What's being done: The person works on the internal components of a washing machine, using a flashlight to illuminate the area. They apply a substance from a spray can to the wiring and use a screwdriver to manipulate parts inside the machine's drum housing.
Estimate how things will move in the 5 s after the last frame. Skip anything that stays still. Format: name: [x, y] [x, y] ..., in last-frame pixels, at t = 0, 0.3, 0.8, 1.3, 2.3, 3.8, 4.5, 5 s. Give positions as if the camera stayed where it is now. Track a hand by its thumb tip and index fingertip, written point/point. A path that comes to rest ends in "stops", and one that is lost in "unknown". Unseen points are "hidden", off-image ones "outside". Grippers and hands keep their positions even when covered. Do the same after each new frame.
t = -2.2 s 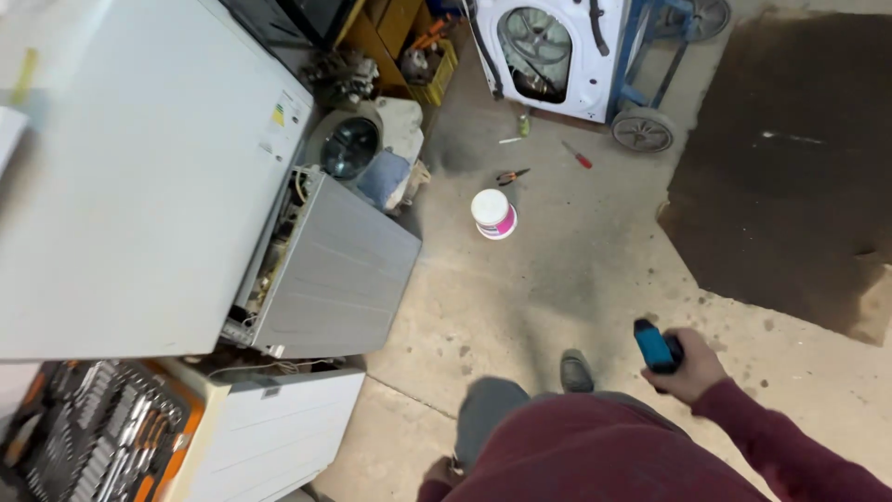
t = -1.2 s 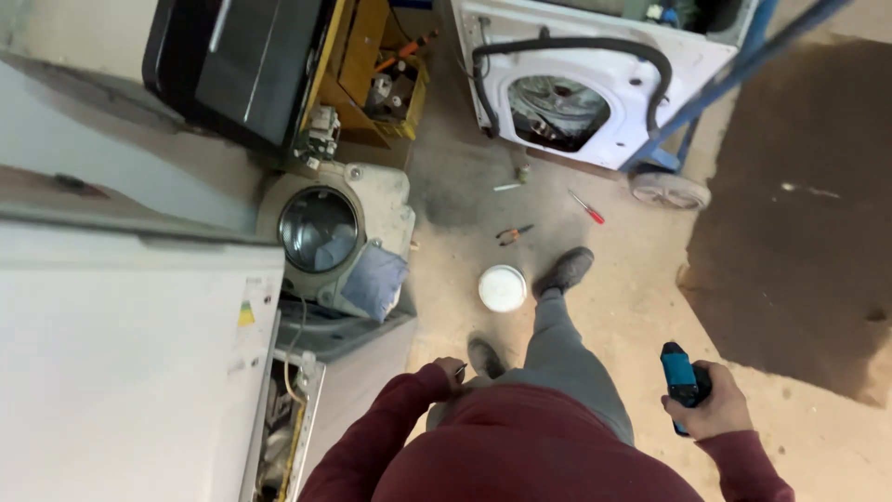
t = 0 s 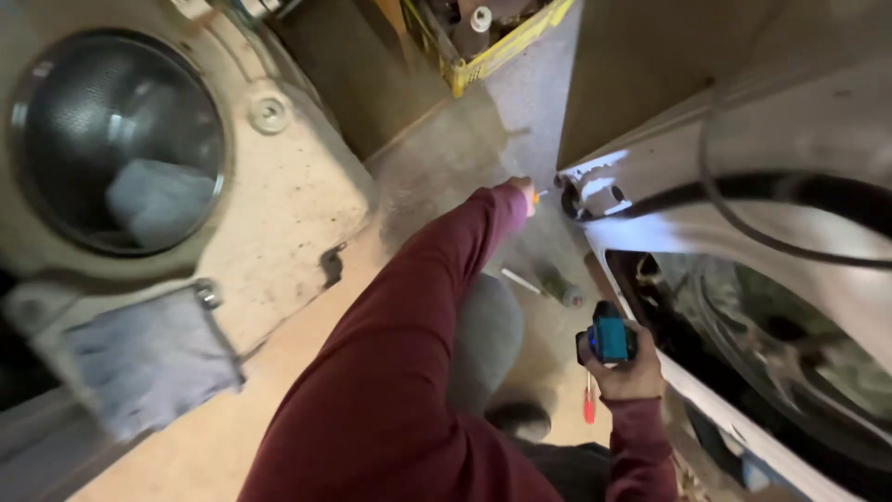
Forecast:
teal cordless drill with work light: [609, 337] [624, 333] [571, 273] [559, 276] [562, 276] [567, 275] stops
orange-handled screwdriver: [537, 197] [544, 188] [548, 174] stops
left hand: [531, 205]/[527, 190] [539, 193]/[532, 184] [554, 179]/[540, 174] [557, 175]/[545, 171] [557, 176]/[544, 172] [567, 171]/[561, 178] [569, 170]/[555, 170] [562, 170]/[544, 158]
right hand: [582, 348]/[617, 323] [592, 341]/[636, 311] [546, 290]/[584, 260] [534, 296]/[569, 265] [536, 298]/[575, 265] [540, 294]/[579, 264] [547, 297]/[587, 268] [548, 295]/[584, 269]

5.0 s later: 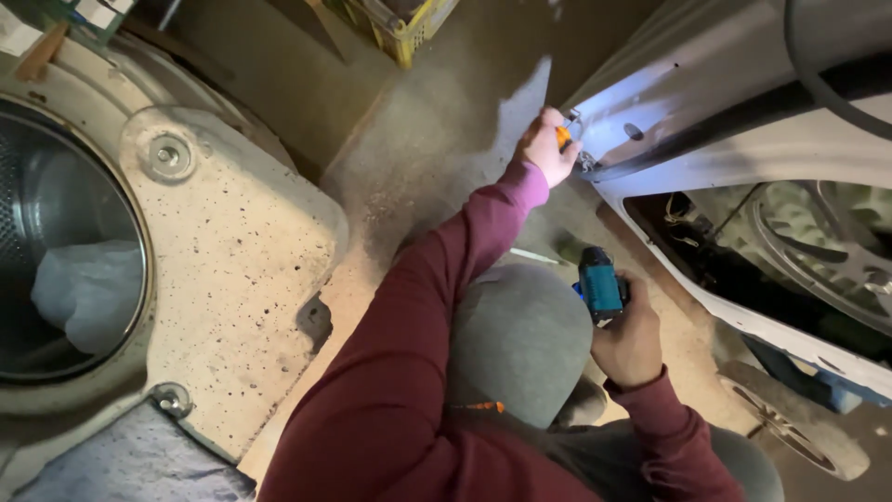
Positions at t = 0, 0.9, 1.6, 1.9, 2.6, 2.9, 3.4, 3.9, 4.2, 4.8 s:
left hand: [575, 137]/[553, 122] [574, 130]/[567, 138] [576, 140]/[556, 127] [582, 122]/[570, 143] [567, 136]/[551, 126] [572, 131]/[553, 126] [577, 132]/[558, 123] [571, 130]/[557, 126] [565, 138]/[554, 130] [575, 120]/[568, 135]

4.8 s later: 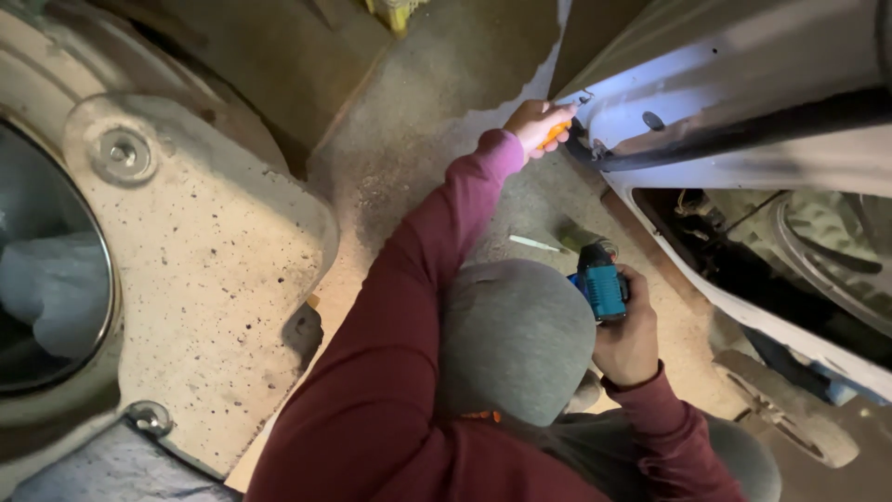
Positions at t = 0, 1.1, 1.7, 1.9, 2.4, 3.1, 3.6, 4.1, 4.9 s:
teal cordless drill with work light: [602, 287] [602, 277] [590, 349] [566, 358] [521, 314] [501, 292] [477, 291] [467, 301] [467, 301]
orange-handled screwdriver: [556, 132] [565, 121] [547, 113] [555, 127] hidden hidden hidden [506, 162] [536, 165]
left hand: [575, 105]/[567, 121] [578, 125]/[556, 114] [558, 116]/[538, 103] [558, 133]/[536, 114] [546, 126]/[540, 123] [512, 129]/[514, 127] [518, 128]/[514, 124] [531, 153]/[535, 125] [564, 145]/[554, 133]
right hand: [562, 310]/[610, 265] [567, 304]/[610, 264] [558, 353]/[598, 313] [534, 354]/[568, 319] [502, 309]/[530, 283] [497, 301]/[514, 261] [477, 299]/[480, 274] [501, 292]/[490, 253] [543, 155]/[539, 141]

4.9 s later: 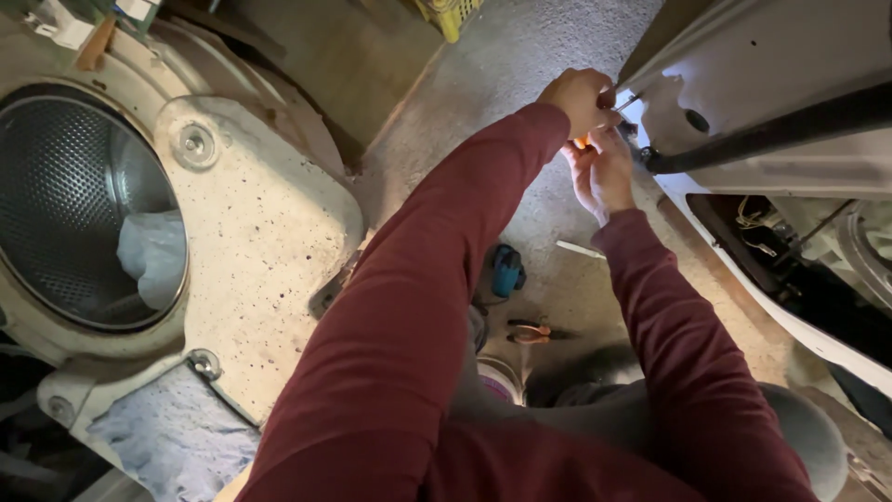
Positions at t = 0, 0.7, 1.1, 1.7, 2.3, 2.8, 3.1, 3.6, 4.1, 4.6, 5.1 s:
orange-handled screwdriver: [585, 138] [589, 136] [581, 124] [576, 118] [581, 112] [577, 121] [578, 114] [579, 118] [577, 112] [581, 108] [587, 110]
left hand: [616, 118]/[607, 106] [618, 119]/[607, 104] [564, 122]/[554, 118] [580, 132]/[566, 122] [582, 128]/[564, 116] [570, 115]/[569, 126] [571, 114]/[563, 128] [563, 104]/[567, 141] [579, 123]/[564, 125] [582, 121]/[567, 103] [574, 110]/[576, 125]
right hand: [594, 128]/[590, 114] [596, 128]/[596, 124] [597, 106]/[582, 99] [594, 106]/[582, 95] [600, 99]/[583, 101] [584, 99]/[577, 109] [589, 109]/[577, 103] [584, 103]/[575, 108] [588, 101]/[577, 99] [594, 103]/[582, 96] [586, 95]/[584, 104]

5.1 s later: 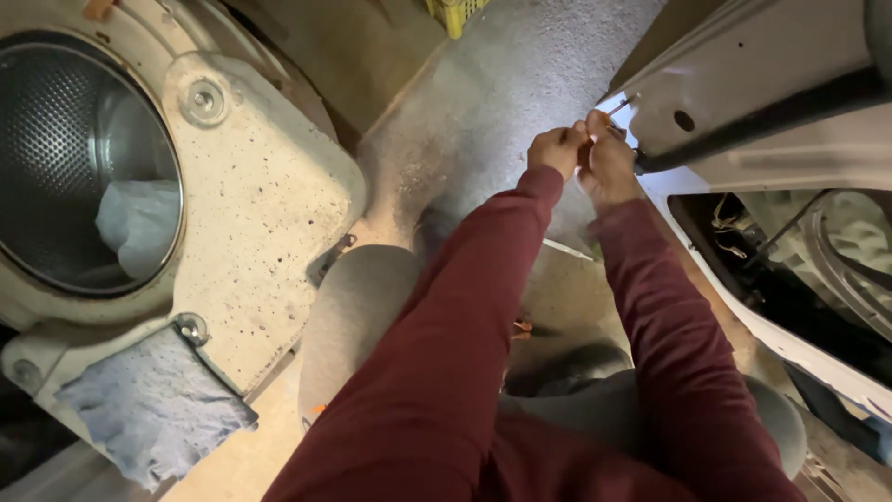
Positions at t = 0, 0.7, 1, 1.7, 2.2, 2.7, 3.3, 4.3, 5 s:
left hand: [582, 126]/[581, 141] [573, 113]/[581, 148] [582, 133]/[562, 122] [584, 130]/[575, 133] [581, 141]/[568, 121] [579, 138]/[571, 139] [576, 118]/[578, 140] [577, 119]/[568, 117] [579, 119]/[572, 119]

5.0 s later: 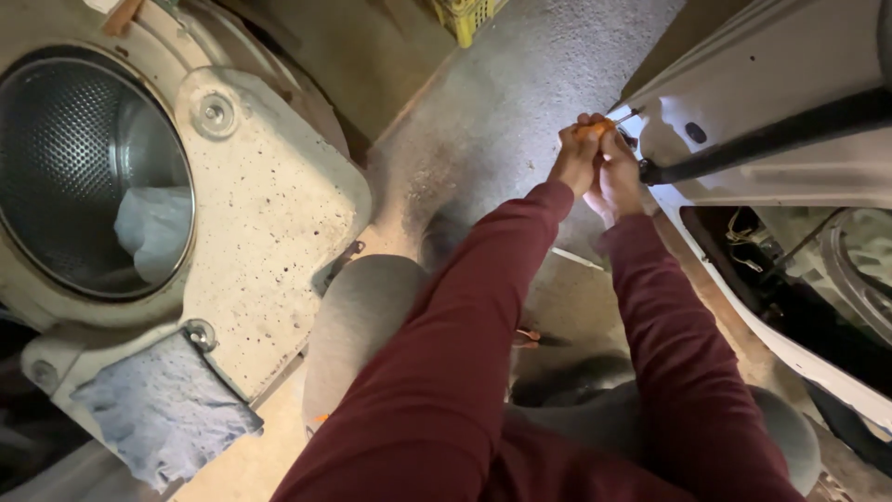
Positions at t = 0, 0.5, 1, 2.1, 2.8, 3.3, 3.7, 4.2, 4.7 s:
orange-handled screwdriver: [598, 130] [609, 133] [591, 134] [594, 131] [593, 137] [582, 130] [585, 141] [569, 165] [555, 186]
left hand: [590, 130]/[583, 130] [596, 125]/[599, 153] [590, 134]/[576, 137] [577, 121]/[591, 142] [590, 135]/[578, 132] [580, 130]/[564, 133] [579, 115]/[564, 129] [617, 117]/[612, 105] [524, 156]/[527, 154]
right hand: [612, 126]/[593, 120] [611, 122]/[603, 130] [609, 120]/[601, 113] [606, 119]/[595, 122] [605, 122]/[595, 122] [596, 119]/[588, 116] [594, 125]/[587, 116] [587, 145]/[578, 136] [532, 190]/[546, 191]

